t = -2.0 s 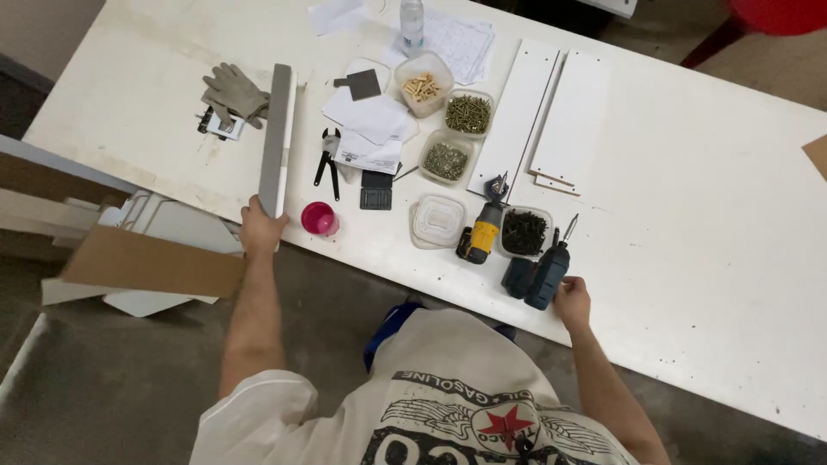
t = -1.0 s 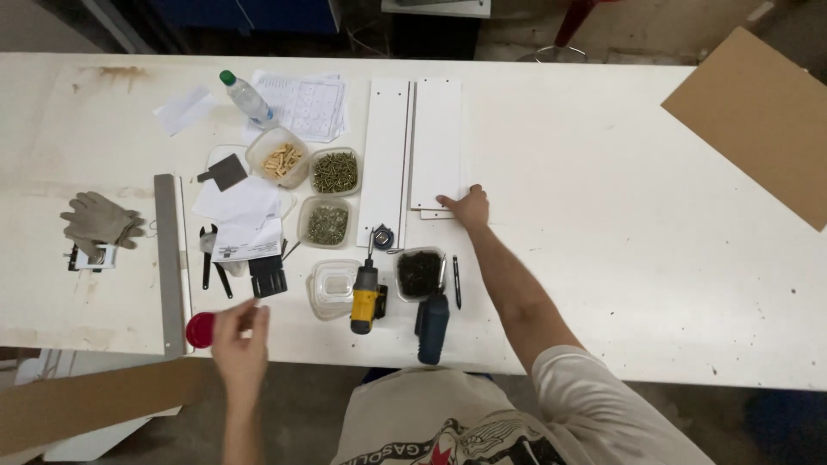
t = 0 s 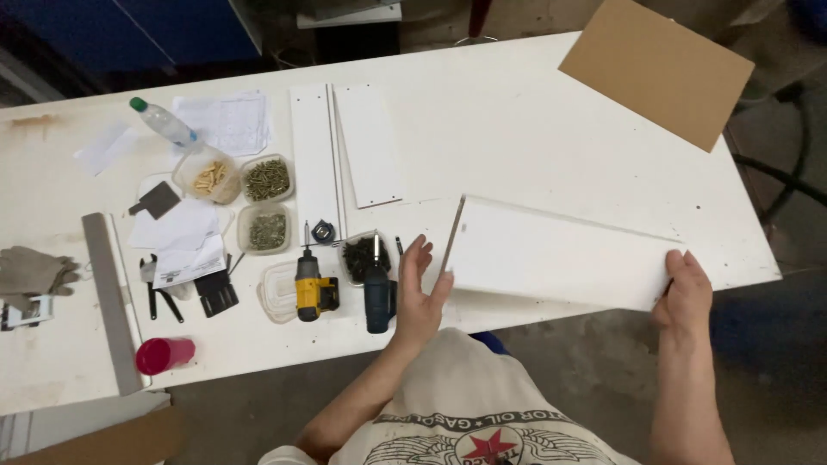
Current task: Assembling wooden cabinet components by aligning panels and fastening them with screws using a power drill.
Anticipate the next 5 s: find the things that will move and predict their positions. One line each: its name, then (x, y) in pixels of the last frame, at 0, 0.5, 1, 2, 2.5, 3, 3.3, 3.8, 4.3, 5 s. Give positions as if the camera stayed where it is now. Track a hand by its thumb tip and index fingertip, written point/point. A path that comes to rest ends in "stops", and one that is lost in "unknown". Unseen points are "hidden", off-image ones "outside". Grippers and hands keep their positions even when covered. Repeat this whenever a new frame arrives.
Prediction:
short white panel: (563, 256) (542, 266) (557, 250) (552, 255) stops
left hand: (448, 273)/(423, 241) (488, 278)/(461, 275) (512, 273)/(482, 267) (355, 313)/(321, 294) (354, 316)/(320, 292) (370, 301)/(357, 279) (377, 263)/(368, 248) (325, 245)/(329, 231) (324, 258)/(331, 242) (326, 251)/(333, 237)
right hand: (679, 256)/(682, 251) (603, 237)/(613, 236) (593, 226)/(613, 212) (369, 274)/(367, 274) (368, 272)/(368, 275) (377, 267)/(374, 260) (391, 257)/(388, 249) (372, 274)/(370, 272) (369, 270)/(370, 269) (366, 266)/(367, 255)

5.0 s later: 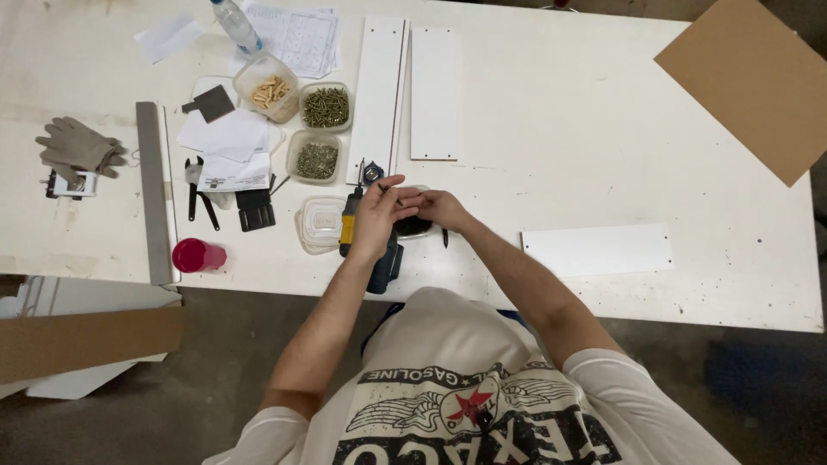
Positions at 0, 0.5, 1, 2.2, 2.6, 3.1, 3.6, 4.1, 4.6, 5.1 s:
black screw: hidden (492, 194) (659, 241) (663, 233) stops
black screw: hidden hidden hidden (599, 262) (657, 260) (671, 258) stops
black screw: hidden hidden hidden hidden hidden hidden hidden (549, 261) (520, 240) (516, 237)
left hand: (391, 190)/(400, 177) (482, 208)/(486, 191) (556, 246)/(559, 245) (590, 266)/(592, 267) (607, 259)/(606, 259) (596, 254)/(589, 255) (603, 254)/(595, 252) (551, 267)/(540, 262) (525, 273)/(513, 272) (539, 283)/(527, 282)
right hand: (412, 216)/(414, 206) (488, 200)/(492, 192) (662, 250)/(664, 240) (617, 269)/(613, 262) (662, 265)/(660, 259) (677, 262)/(673, 259) (678, 251)/(678, 269) (565, 265)/(560, 260) (522, 249)/(521, 245) (516, 242)/(527, 253)

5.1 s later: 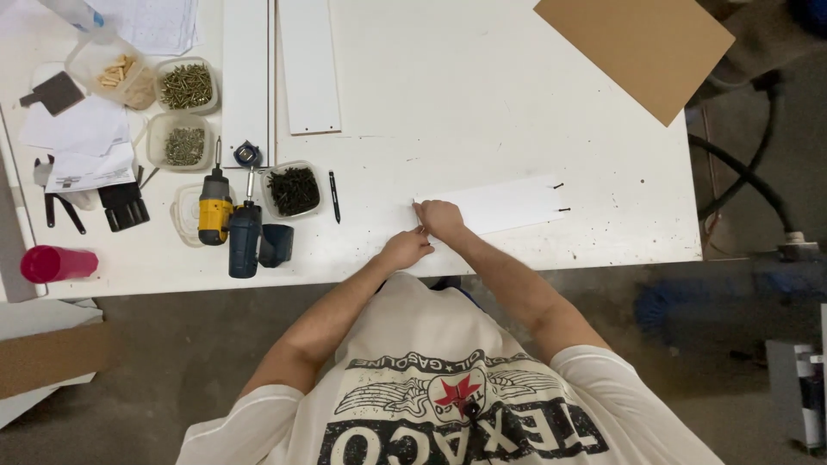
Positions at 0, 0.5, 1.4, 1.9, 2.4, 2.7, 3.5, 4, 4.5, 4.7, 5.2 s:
short white panel: (491, 207) (491, 207) (491, 207) (491, 207) (491, 207) (491, 207) (491, 207) (489, 207) (539, 208) stops
black screw: (558, 186) (558, 186) (558, 186) (558, 186) (558, 186) (558, 186) (560, 181) (612, 185) stops
black screw: (563, 209) (563, 209) (563, 209) (563, 209) (566, 210) (566, 202) (609, 189) stops
black screw: (416, 205) (484, 251) stops
black screw: hidden (424, 245) (423, 229) (431, 232) (444, 234) (448, 233) (466, 236) stops
left hand: (435, 249)/(428, 249) (423, 238)/(423, 242) (405, 238)/(422, 230) (410, 240)/(426, 237) (434, 239)/(429, 237) (434, 237)/(428, 234) (424, 220)/(422, 218) (468, 239)/(474, 186) (515, 224)/(513, 219) (524, 222)/(522, 216) (517, 235)/(502, 218)
right hand: (414, 210)/(429, 221) (422, 251)/(421, 243) (423, 236)/(424, 234) (423, 238)/(437, 246) (565, 214)/(570, 215) (564, 206)/(570, 214) (561, 180)/(570, 194) (508, 221)/(505, 233) (556, 190)/(560, 206) (562, 188)/(567, 201) (582, 190)/(601, 199)

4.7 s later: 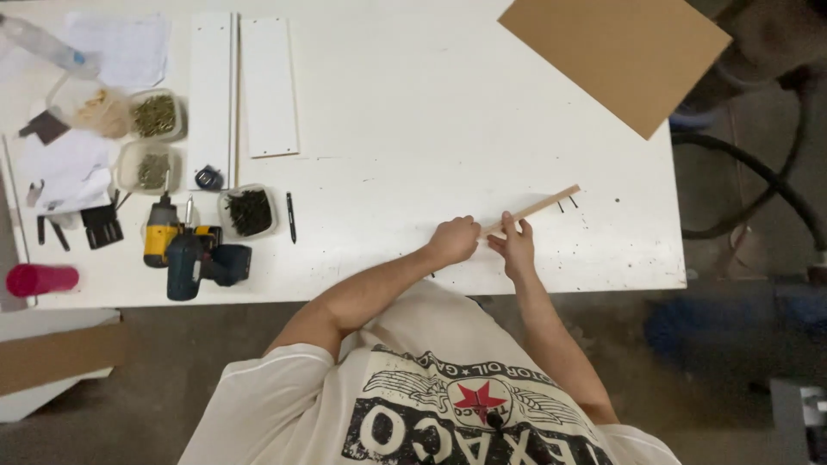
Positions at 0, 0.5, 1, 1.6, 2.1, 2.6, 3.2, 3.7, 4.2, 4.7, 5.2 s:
long white grooved panel: (213, 99) (213, 99) (213, 99) (213, 99) (213, 99) (211, 89) (215, 39) (223, 58) (347, 67) (372, 106) (383, 115)
small dark tape measure: (208, 178) (208, 178) (211, 179) (215, 181) (260, 169) stops
left hand: (474, 242)/(475, 236) (457, 258)/(446, 239) (223, 172)/(210, 164) (222, 187)/(212, 180) (230, 118)/(201, 104) (233, 113)/(185, 87) (209, 38)/(194, 30) (219, 81)/(208, 11) (298, 130)/(279, 45) (309, 169)/(335, 133) (335, 122)/outside
right hand: (506, 209)/(522, 221) (528, 211)/(555, 220) (490, 205)/(481, 222) (342, 246)/(344, 254) (347, 250)/(351, 257) (355, 263)/(358, 270) (328, 226)/(329, 234) (127, 91)/(155, 15) (305, 120)/(315, 109) (349, 152)/(360, 142) (337, 173)/(356, 158)

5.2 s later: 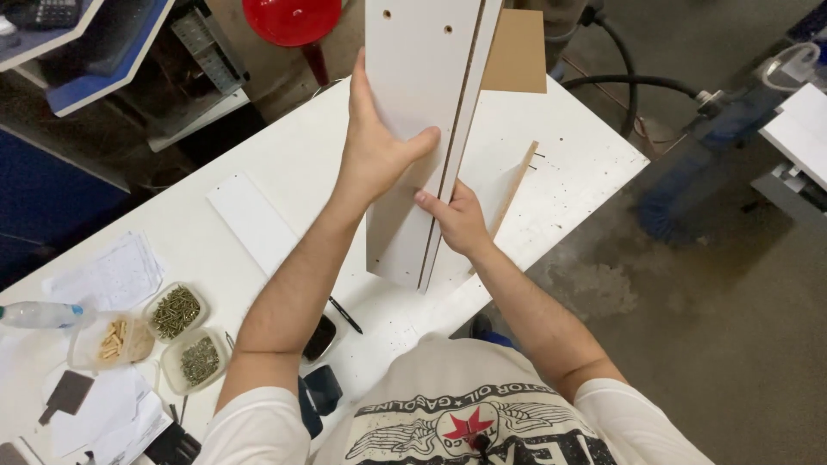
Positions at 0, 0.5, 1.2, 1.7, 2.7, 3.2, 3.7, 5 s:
long white grooved panel: (424, 136) (426, 131) (424, 124) (424, 128) (480, 87) (457, 108) (398, 129) (438, 117)
left hand: (430, 130)/(358, 55) (443, 127)/(367, 54) (441, 119)/(362, 54) (439, 121)/(363, 58) (487, 206)/(442, 131) (401, 157)/(377, 134) (410, 199)/(395, 195) (259, 378)/(241, 388)
right hand: (420, 193)/(420, 180) (426, 191)/(427, 182) (428, 185)/(429, 174) (426, 185)/(427, 172) (493, 101)/(485, 90) (485, 64)/(478, 64) (431, 166)/(439, 160) (470, 139)/(485, 117)

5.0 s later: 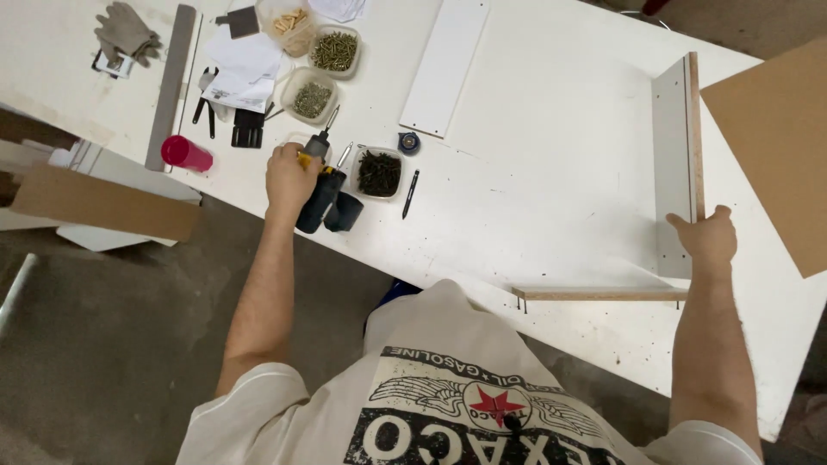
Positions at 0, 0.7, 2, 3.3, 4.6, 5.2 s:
short white panel: (598, 291) (598, 291) (609, 274) (582, 281) stops
yellow cordless drill: (311, 155) (270, 124) (718, 373) (717, 369) (711, 371) (658, 382)
left hand: (315, 159)/(301, 149) (288, 129)/(270, 104) (591, 284)/(593, 273) (657, 272)/(664, 278) (672, 297)/(670, 284) (667, 296)/(667, 283)
right hand: (669, 216)/(710, 219) (540, 280)/(564, 268) (694, 350)/(699, 356) (613, 278)/(652, 292) (690, 345)/(725, 381) (641, 361)/(638, 368)

